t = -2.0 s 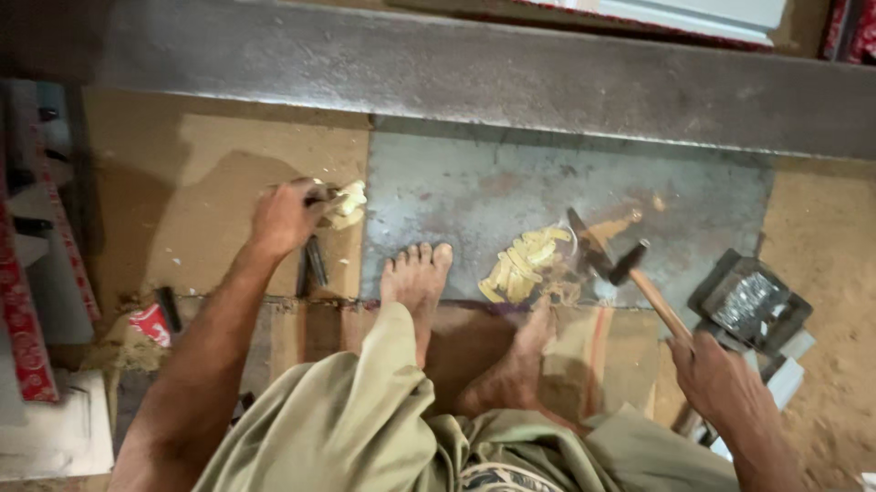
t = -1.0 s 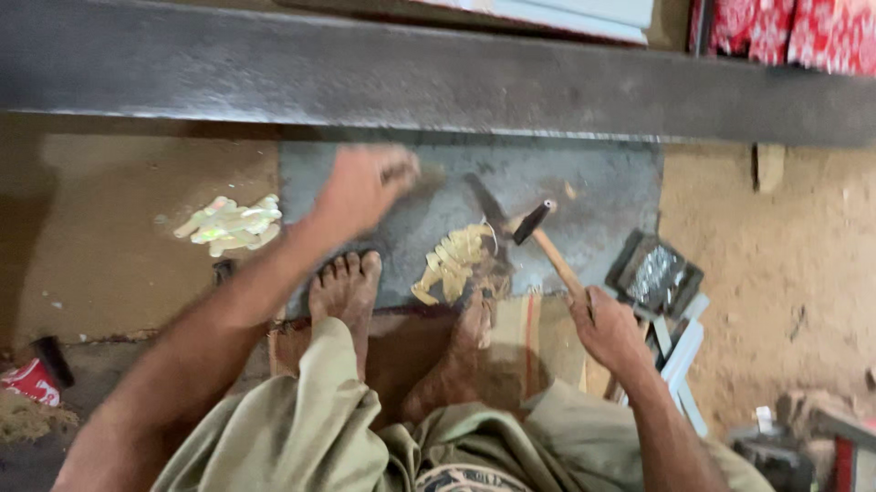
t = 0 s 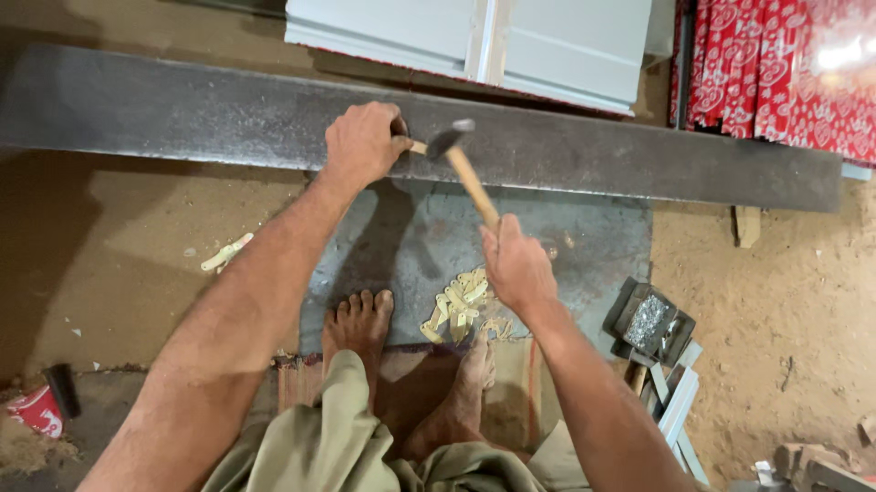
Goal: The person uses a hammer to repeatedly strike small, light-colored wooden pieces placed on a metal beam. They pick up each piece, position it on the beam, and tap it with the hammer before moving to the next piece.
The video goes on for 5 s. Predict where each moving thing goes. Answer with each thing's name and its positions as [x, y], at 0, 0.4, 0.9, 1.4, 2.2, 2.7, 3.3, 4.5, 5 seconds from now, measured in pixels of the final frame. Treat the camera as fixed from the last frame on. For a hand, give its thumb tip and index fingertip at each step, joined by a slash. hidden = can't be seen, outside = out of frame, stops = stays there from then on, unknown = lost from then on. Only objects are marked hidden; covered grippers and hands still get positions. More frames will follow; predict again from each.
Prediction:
dark-headed hammer with light wooden handle: [472, 186] [476, 178] [499, 162] [502, 210] [498, 132] [538, 116] [481, 156] [564, 306] [559, 303]
small curved pale-gold strip: [415, 146] [417, 145] [416, 145] [419, 140] [425, 132] [425, 133] [426, 133] hidden hidden
left hand: [408, 141]/[398, 135] [403, 137]/[399, 131] [401, 140]/[398, 134] [430, 155]/[428, 135] [413, 129]/[411, 123] [413, 129]/[413, 123] [410, 128]/[411, 124] [395, 287]/[405, 281] [438, 299]/[443, 290]
right hand: [491, 221]/[507, 229] [492, 213]/[505, 222] [493, 215]/[506, 224] [504, 253]/[519, 258] [500, 188]/[508, 202] [513, 194]/[519, 197] [496, 194]/[501, 205] [581, 339]/[602, 354] [581, 347]/[593, 361]

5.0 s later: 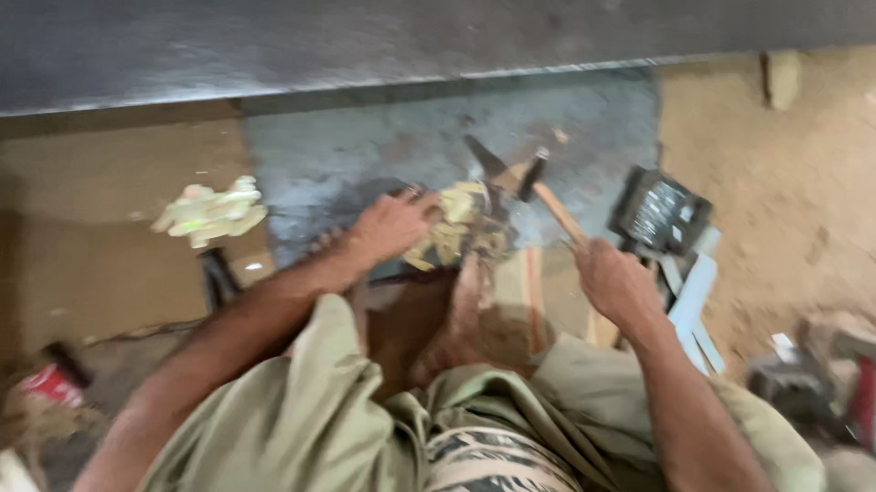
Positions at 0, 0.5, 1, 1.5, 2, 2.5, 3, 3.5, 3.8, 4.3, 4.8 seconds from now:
dark-headed hammer with light wooden handle: [554, 208] [543, 206] [439, 64] [433, 33] outside [487, 103] [487, 68] outside [440, 82] [473, 279] [473, 279]
small curved pale-gold strip: hidden [401, 112] [355, 41] [354, 40] [354, 40] [361, 38] [356, 32] [356, 33] [355, 34] [365, 106] [280, 131]
left hand: [422, 224]/[427, 214] [376, 126]/[381, 114] [342, 38]/[332, 29] [340, 35]/[330, 28] [341, 35]/[332, 29] [366, 36]/[354, 15] [341, 20]/[327, 12] [341, 23]/[325, 17] [341, 21]/[327, 6] [353, 114]/[349, 106] [282, 136]/[272, 131]
right hand: [581, 252]/[596, 265] [566, 245]/[578, 246] [460, 128]/[482, 131] [461, 111]/[480, 115] [489, 103]/[497, 107] [493, 154]/[514, 161] [502, 133]/[512, 153] [483, 99]/[497, 108] [462, 144]/[481, 151] [590, 209]/[592, 209] [662, 205]/[661, 208]

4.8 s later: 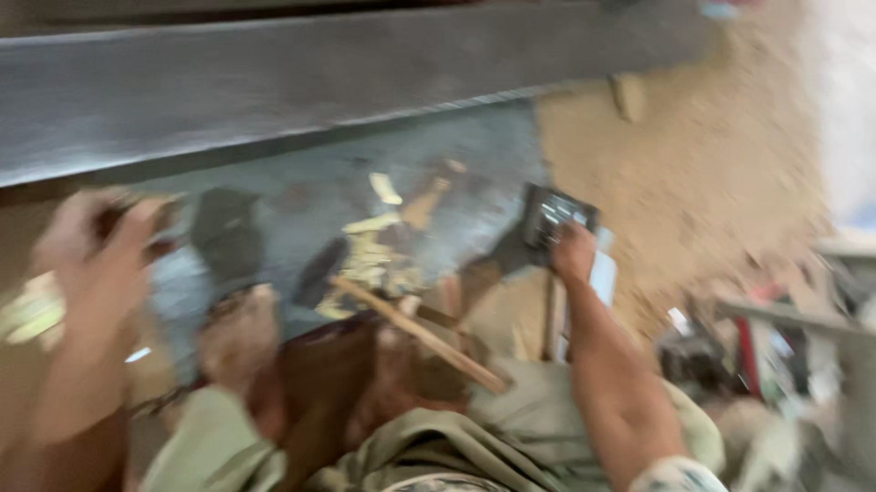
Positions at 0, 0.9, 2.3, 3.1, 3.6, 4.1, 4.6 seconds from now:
dark-headed hammer with light wooden handle: [408, 328] [408, 328] [341, 180] [571, 223] outside hidden hidden
small curved pale-gold strip: [148, 200] [155, 110] [196, 128] [166, 125] stops
left hand: [150, 205]/[138, 201] [125, 103]/[126, 91] [165, 116]/[162, 117] [151, 139]/[113, 92] unknown
right hand: [557, 216]/[557, 218] [208, 140]/[219, 127] [359, 228]/[377, 230] [594, 269]/[610, 260] outside [560, 491]/outside [497, 353]/[495, 348]

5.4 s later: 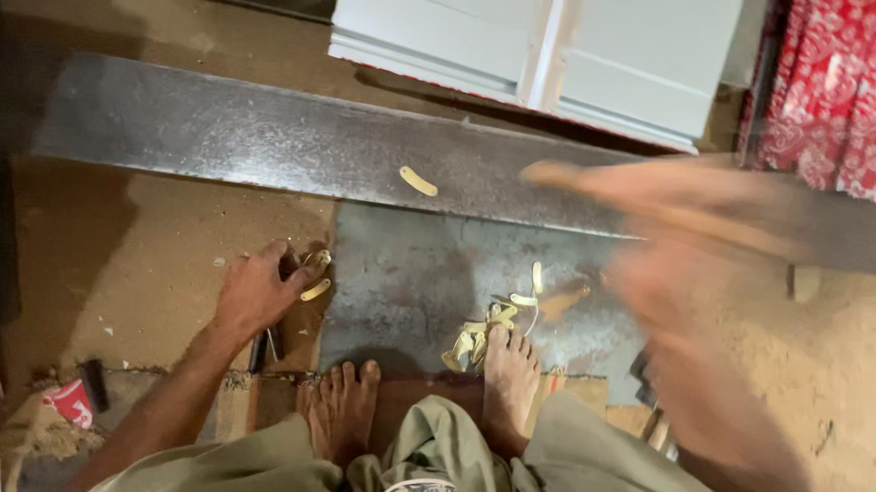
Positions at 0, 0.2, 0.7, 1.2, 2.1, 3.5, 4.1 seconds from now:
rusty square-faced hammer with brown handle: [657, 212] [568, 183] [554, 229] [559, 231] [511, 183] [487, 231] [503, 207]
small curved pale-gold strip: hidden [338, 252] [408, 197] [424, 198] stops
left hand: [316, 271]/[292, 269] [341, 263]/[322, 263] [394, 201]/[400, 190] [411, 201]/[415, 197] [415, 203]/[403, 209] stops
right hand: [624, 181]/[605, 182] [554, 240]/[567, 247] [551, 269]/[568, 273] [556, 277]/[574, 281] [540, 241]/[543, 261] [522, 266]/[552, 259] [522, 253]/[529, 246]

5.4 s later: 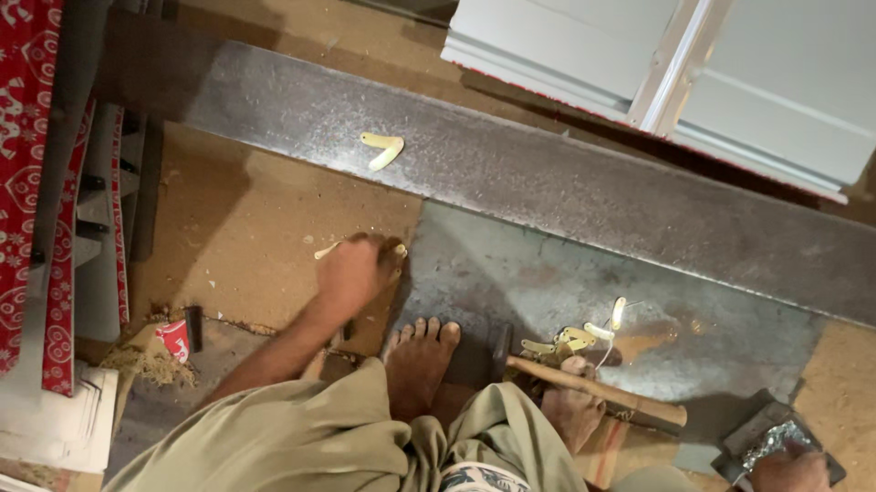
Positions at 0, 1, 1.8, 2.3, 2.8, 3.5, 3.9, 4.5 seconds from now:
rusty square-faced hammer with brown handle: [582, 385] [582, 385] [553, 373] [659, 288] [616, 268] [598, 254] [629, 259] [602, 248]
small curved pale-gold strip: hidden [488, 202] [528, 194] [528, 199] [530, 201] stops
left hand: [396, 253]/[383, 240] [483, 200]/[495, 199] [517, 179]/[518, 174] [517, 181]/[518, 180] [518, 183]/[518, 184] [527, 200]/[526, 195] [521, 207]/[525, 201] [524, 206]/[521, 200]
right hand: [782, 427]/[792, 423] [562, 224]/[566, 218] [580, 399]/[602, 394] [657, 333]/[675, 345] [625, 311]/[641, 312] [608, 300]/[634, 310] [628, 302]/[653, 306] [621, 302]/[650, 313]

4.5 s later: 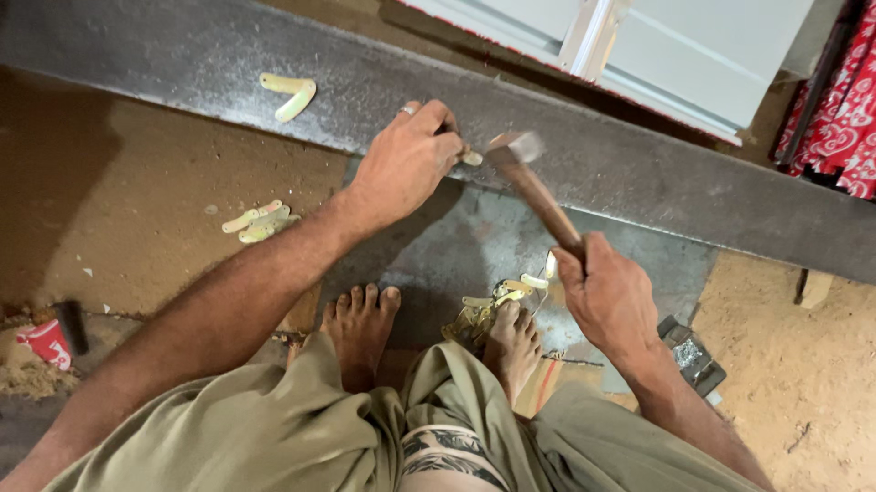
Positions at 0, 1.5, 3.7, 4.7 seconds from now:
rusty square-faced hammer with brown handle: [539, 200] [529, 203] [491, 322] [502, 326]
small curved pale-gold strip: [468, 156] [467, 156] [423, 128] [423, 128]
left hand: [458, 159]/[454, 152] [456, 155]/[453, 151] [403, 179]/[396, 164] [254, 296]/[244, 280]
right hand: [556, 252]/[581, 260] [548, 255]/[572, 260] [497, 363]/[503, 355] [525, 352]/[535, 330]

